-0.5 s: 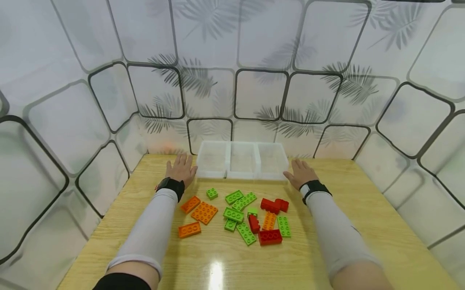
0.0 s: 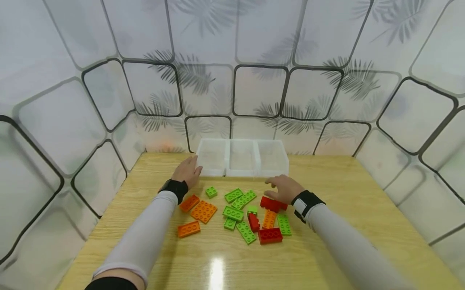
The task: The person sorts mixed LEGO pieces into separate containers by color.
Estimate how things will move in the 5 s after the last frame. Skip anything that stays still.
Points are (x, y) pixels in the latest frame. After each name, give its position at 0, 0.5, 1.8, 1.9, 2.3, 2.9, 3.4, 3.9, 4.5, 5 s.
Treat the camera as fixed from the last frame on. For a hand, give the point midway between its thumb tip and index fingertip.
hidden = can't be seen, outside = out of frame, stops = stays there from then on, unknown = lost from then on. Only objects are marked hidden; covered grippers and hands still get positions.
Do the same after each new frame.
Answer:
long red brick: (270, 205) (266, 202) hidden hidden hidden hidden (270, 167) stops
right hand: (265, 188) (262, 203) (269, 161) (266, 157) (262, 162) (264, 161) (270, 166) (276, 193) (275, 203) (274, 205)

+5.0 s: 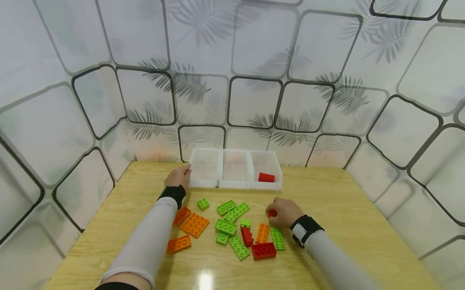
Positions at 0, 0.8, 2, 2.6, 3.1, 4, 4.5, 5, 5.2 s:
small red brick: (272, 213) hidden hidden (262, 173) stops
right hand: (268, 216) (268, 185) (256, 171) (263, 168) (278, 172) (245, 205) (239, 213) (241, 212) (241, 210)

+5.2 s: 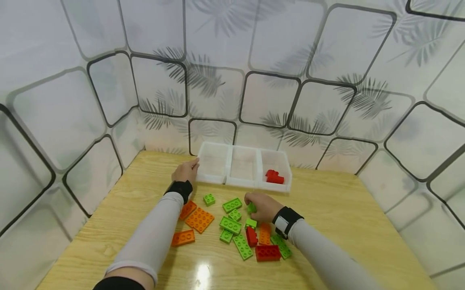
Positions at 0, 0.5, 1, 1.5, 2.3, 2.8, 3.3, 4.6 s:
long green plate: (251, 208) hidden hidden hidden hidden (244, 175) stops
right hand: (249, 210) (246, 199) (238, 180) (236, 171) (235, 176) (242, 176) (255, 188) (250, 227)

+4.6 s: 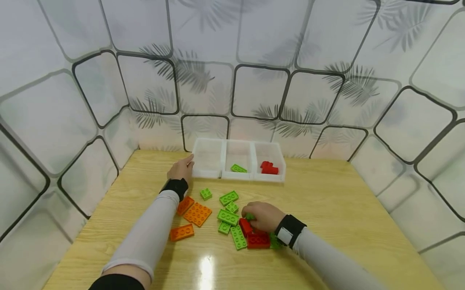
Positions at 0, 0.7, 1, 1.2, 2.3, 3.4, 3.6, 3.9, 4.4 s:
small green square brick: (249, 217) (253, 212) (255, 208) hidden hidden (236, 166) stops
left hand: (194, 158) (194, 158) (194, 158) (194, 159) (195, 160) (193, 159) (193, 161) (191, 185) (193, 203)
right hand: (246, 219) (251, 215) (247, 211) (246, 199) (230, 166) (280, 161) stops

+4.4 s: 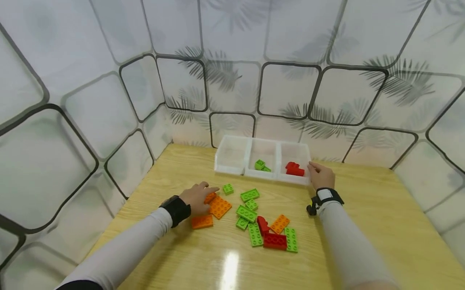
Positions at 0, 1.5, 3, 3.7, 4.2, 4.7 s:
orange rectangular brick: (210, 197) hidden hidden (229, 155) stops
left hand: (214, 197) (221, 179) (241, 155) (239, 158) (220, 191) (212, 216)

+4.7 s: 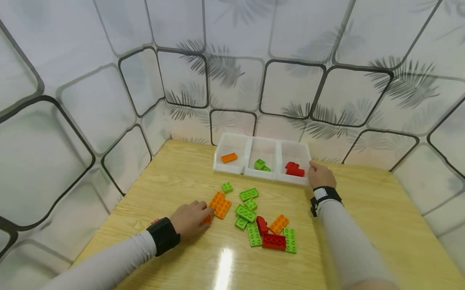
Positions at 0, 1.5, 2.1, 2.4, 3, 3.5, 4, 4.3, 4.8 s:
orange rectangular brick: (206, 219) hidden hidden (241, 156) stops
left hand: (213, 218) (240, 174) (246, 153) (245, 153) (246, 153) (232, 157) (235, 190) (231, 190) (224, 190)

